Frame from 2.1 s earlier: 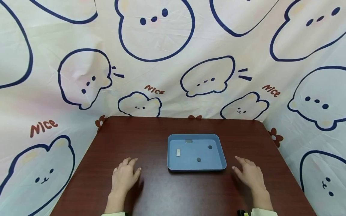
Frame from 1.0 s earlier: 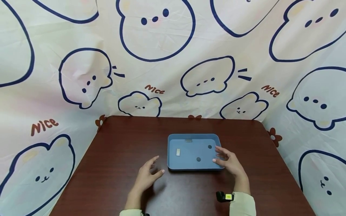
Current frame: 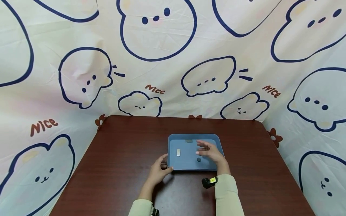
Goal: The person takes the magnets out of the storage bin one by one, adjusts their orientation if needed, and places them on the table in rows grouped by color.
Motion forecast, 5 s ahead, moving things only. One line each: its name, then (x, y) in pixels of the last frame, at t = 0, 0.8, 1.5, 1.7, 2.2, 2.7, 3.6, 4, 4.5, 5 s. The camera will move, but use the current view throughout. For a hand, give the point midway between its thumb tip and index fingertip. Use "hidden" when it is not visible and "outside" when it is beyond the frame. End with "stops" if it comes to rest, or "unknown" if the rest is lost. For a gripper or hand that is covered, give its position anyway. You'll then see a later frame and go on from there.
rectangular silver magnet: (178, 152) (178, 152) (178, 152) (178, 152) (179, 155) (178, 156) (180, 154) (181, 153) (186, 153) (200, 151)
right hand: (193, 146) (182, 148) (177, 150) (175, 152) (176, 155) (176, 156) (178, 155) (180, 154) (184, 154) (199, 153)

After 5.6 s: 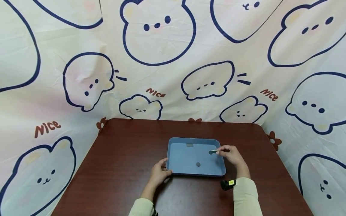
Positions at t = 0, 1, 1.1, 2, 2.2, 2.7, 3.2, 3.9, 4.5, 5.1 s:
rectangular silver magnet: (214, 151) (230, 152) (230, 153) (229, 157) stops
right hand: (213, 152) (228, 154) (228, 155) (228, 157) (228, 156) (226, 153) (220, 150) (208, 148) (197, 147) (190, 146)

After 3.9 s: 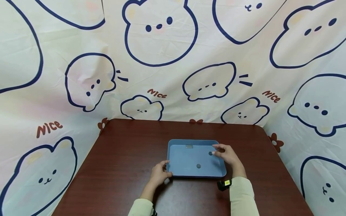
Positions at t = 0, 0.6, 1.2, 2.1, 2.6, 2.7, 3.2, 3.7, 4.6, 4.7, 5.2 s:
right hand: (209, 150) (198, 148) (191, 147) (187, 150) (185, 149) (185, 149) stops

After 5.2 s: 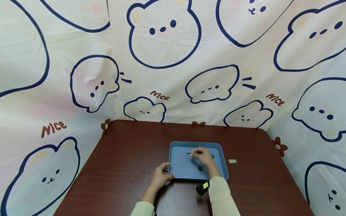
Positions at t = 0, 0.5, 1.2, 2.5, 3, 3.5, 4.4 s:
rectangular silver magnet: (190, 153) (200, 155) (215, 156) (243, 161) (249, 163) stops
right hand: (188, 154) (197, 156) (213, 158) (241, 162) (247, 164) (248, 165) (251, 165)

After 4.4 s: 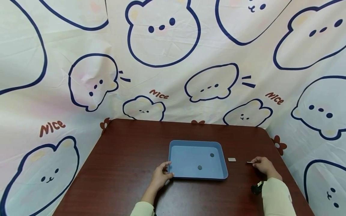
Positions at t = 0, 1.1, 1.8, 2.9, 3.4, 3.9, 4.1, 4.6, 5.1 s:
right hand: (250, 164) (250, 160) (250, 158) (233, 157) (224, 154) (217, 152) (214, 151) (208, 149) (205, 149)

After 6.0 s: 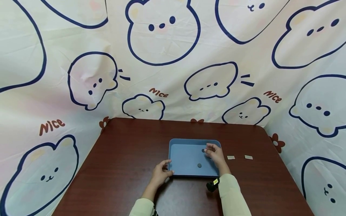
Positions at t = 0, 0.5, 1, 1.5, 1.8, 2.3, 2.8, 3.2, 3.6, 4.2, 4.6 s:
round dark gray magnet: (203, 151) (203, 151) (206, 150) (206, 152) (206, 152) (207, 150) (208, 149) (213, 151) (223, 154) (231, 158) (234, 162)
right hand: (202, 147) (202, 150) (201, 151) (199, 152) (199, 153) (200, 152) (200, 152) (205, 154) (212, 156) (222, 161) (226, 164)

